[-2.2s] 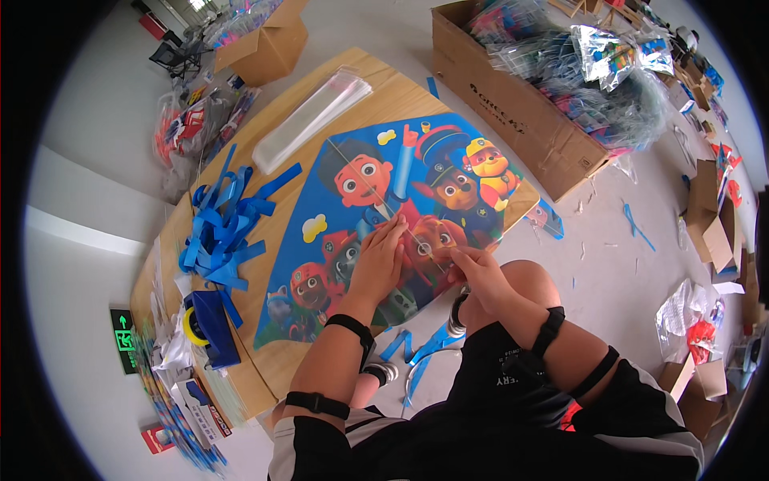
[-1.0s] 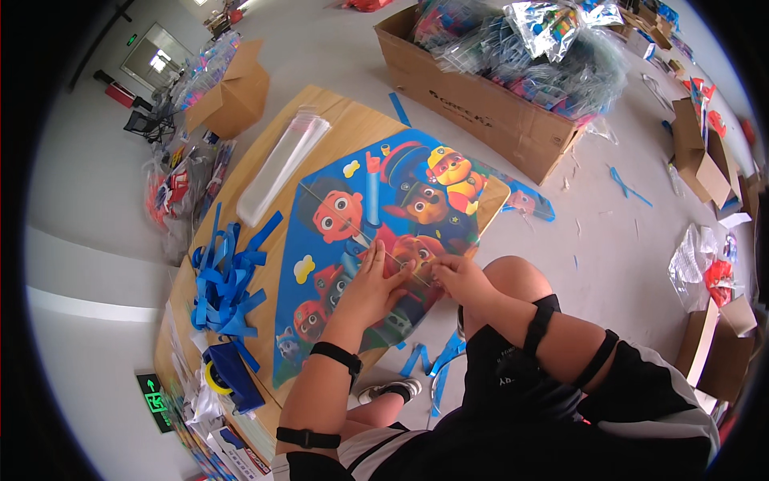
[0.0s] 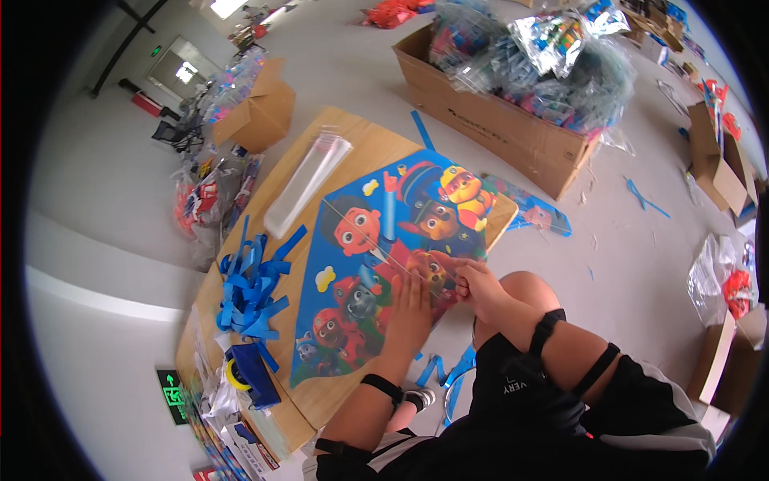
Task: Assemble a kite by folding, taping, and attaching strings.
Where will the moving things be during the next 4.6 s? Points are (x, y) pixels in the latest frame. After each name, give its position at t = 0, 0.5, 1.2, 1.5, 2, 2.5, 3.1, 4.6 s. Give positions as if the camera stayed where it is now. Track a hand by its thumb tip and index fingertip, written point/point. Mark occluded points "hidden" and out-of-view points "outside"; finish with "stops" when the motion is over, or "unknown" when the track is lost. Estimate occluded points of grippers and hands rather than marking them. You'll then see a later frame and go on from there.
left hand: (432, 309)/(423, 278) (441, 315)/(433, 295) (357, 234)/(345, 217) (351, 208)/(327, 206) (386, 223)/(355, 223) (436, 256)/(400, 251) (476, 330)/(475, 330) (263, 401)/(273, 404)
right hand: (457, 269)/(446, 262) (458, 267)/(453, 264) (441, 322)/(433, 321) (431, 323)/(425, 327) (432, 311)/(426, 313) (462, 287)/(454, 289) (491, 273)/(483, 277) (510, 271)/(509, 276)

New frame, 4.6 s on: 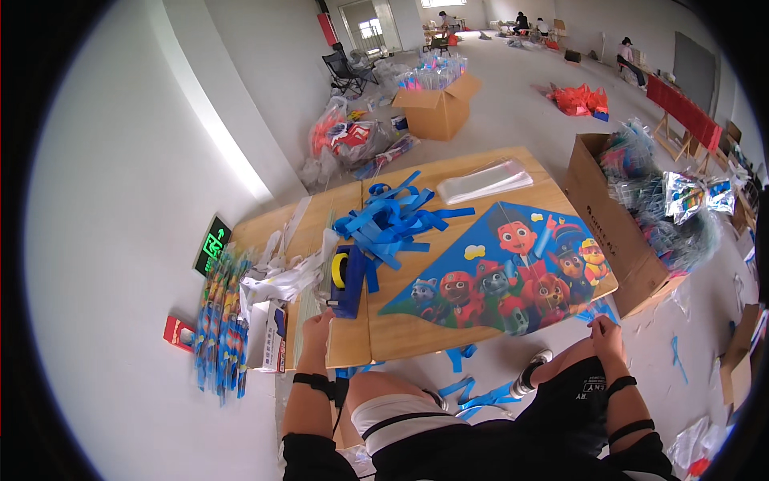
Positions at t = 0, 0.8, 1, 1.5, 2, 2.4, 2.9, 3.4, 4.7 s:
strip of clear tape: hidden hidden (505, 338) (528, 341) (538, 355) (544, 327) (541, 313) stops
left hand: (331, 307)/(333, 318) (410, 321)/(430, 315) (472, 322)/(511, 321) (529, 348)/(532, 328) (537, 342)/(541, 349) (545, 317)/(543, 314) (542, 306)/(540, 301) (535, 306)/(529, 303) (537, 305)/(530, 303)
right hand: (595, 324)/(592, 328) (556, 343)/(555, 326) (517, 345)/(514, 322) (539, 356)/(538, 360) (546, 362)/(548, 359) (546, 334)/(541, 342) (543, 319)/(539, 330) stops

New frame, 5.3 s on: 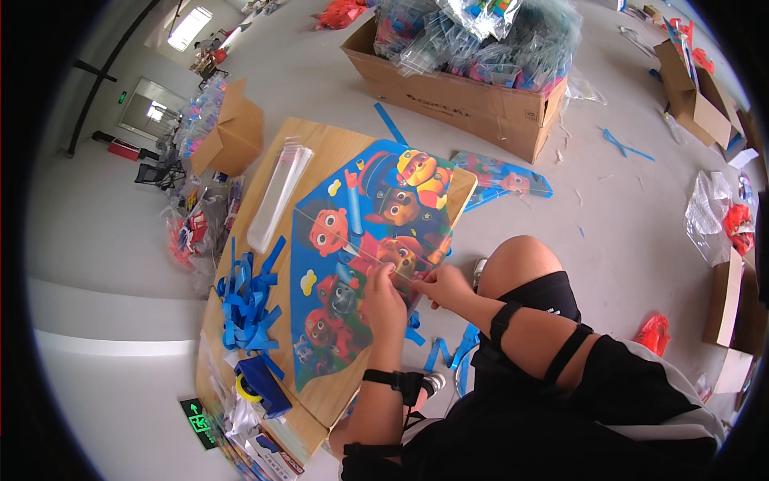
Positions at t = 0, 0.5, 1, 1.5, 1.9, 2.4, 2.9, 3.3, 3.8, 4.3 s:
clear plastic water bottle: hidden hidden hidden hidden hidden hidden (422, 464) (422, 464) (442, 439) (434, 455)
lime green bottle cap: hidden hidden hidden hidden hidden hidden hidden (412, 456) (433, 435) (432, 455)
left hand: (392, 282)/(393, 269) (411, 300)/(407, 274) (430, 317)/(427, 295) (412, 315)/(403, 290) (414, 312)/(411, 281) (425, 316)/(428, 289) outside/(320, 477) (447, 464)/(444, 460) (461, 421)/(459, 417) (455, 440)/(455, 438)
right hand: (414, 285)/(426, 295) (417, 275)/(428, 292) (431, 266)/(431, 279) (450, 291)/(439, 263) (444, 259)/(452, 248) (454, 261)/(454, 258) (456, 276)/(456, 274) (454, 318)/(455, 315) (469, 319)/(470, 316) (463, 318)/(467, 318)

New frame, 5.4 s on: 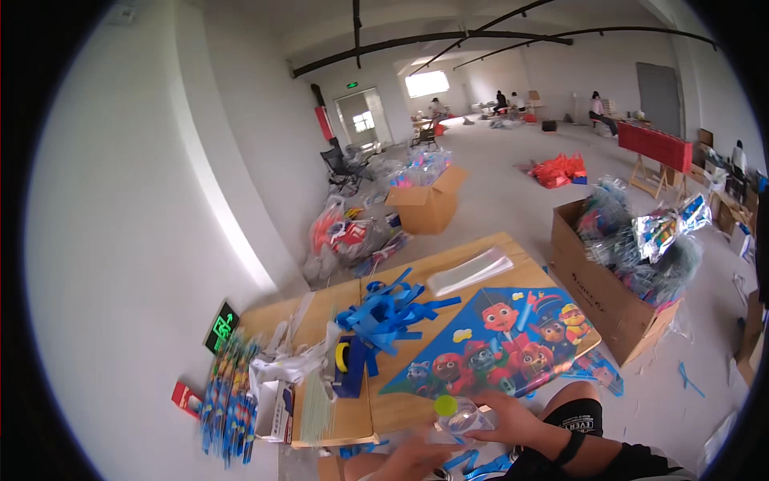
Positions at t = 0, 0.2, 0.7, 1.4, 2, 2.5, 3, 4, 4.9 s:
clear plastic water bottle: (465, 418) (482, 421) (485, 425) (478, 422) (542, 408) (611, 357) (655, 318) (658, 308) (652, 299)
lime green bottle cap: (446, 405) (449, 422) (450, 427) (447, 421) hidden hidden hidden hidden hidden
left hand: (446, 451)/(456, 441) (441, 418)/(448, 404) (449, 434)/(454, 419) (452, 429)/(451, 412) (420, 443)/(414, 438) (418, 446)/(417, 444) (418, 443)/(417, 434) (420, 446)/(419, 439) (422, 448)/(422, 444)
right hand: (467, 438)/(466, 403) (481, 437)/(479, 407) (483, 442)/(477, 416) (481, 440)/(478, 412) (530, 428)/(542, 401) (606, 420)/(623, 406) (653, 445)/(678, 440) (663, 426)/(697, 443) (663, 407)/(695, 416)

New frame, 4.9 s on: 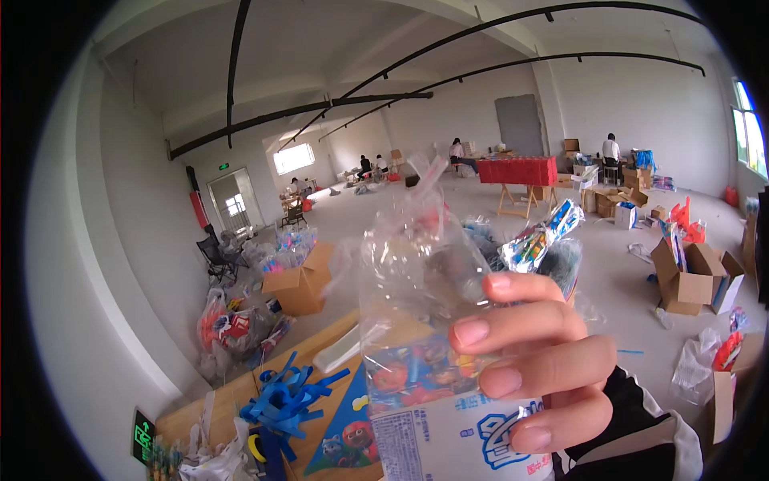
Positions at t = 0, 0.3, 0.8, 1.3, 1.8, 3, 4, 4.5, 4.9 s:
clear plastic water bottle: (433, 355) (432, 424) (407, 478) outside outside outside outside outside outside
right hand: (494, 436)/(528, 440) (458, 447)/(450, 444) outside/(402, 457) outside/(397, 472) outside/(398, 474) outside (440, 462)/(429, 460) (460, 461)/(450, 456) (462, 469)/(454, 463)

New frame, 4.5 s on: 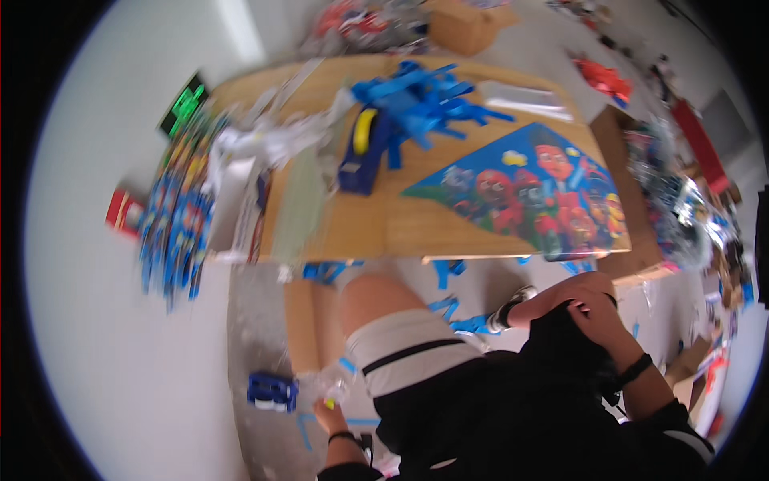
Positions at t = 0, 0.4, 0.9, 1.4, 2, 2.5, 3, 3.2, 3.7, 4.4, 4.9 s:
left hand: (333, 404)/(325, 401) (325, 395)/(318, 395) (300, 385)/(290, 383) (391, 238)/(391, 223) (509, 262)/(526, 247) (525, 260)/(540, 252) (527, 255)/(534, 249) (530, 250)/(532, 247) (532, 250)/(530, 246) (536, 245)/(536, 239) (537, 243)/(534, 236)
right hand: (573, 307)/(569, 294) (566, 317)/(563, 304) (569, 314)/(565, 304) (582, 283)/(576, 276) (598, 282)/(588, 284) (594, 276)/(584, 280) stops

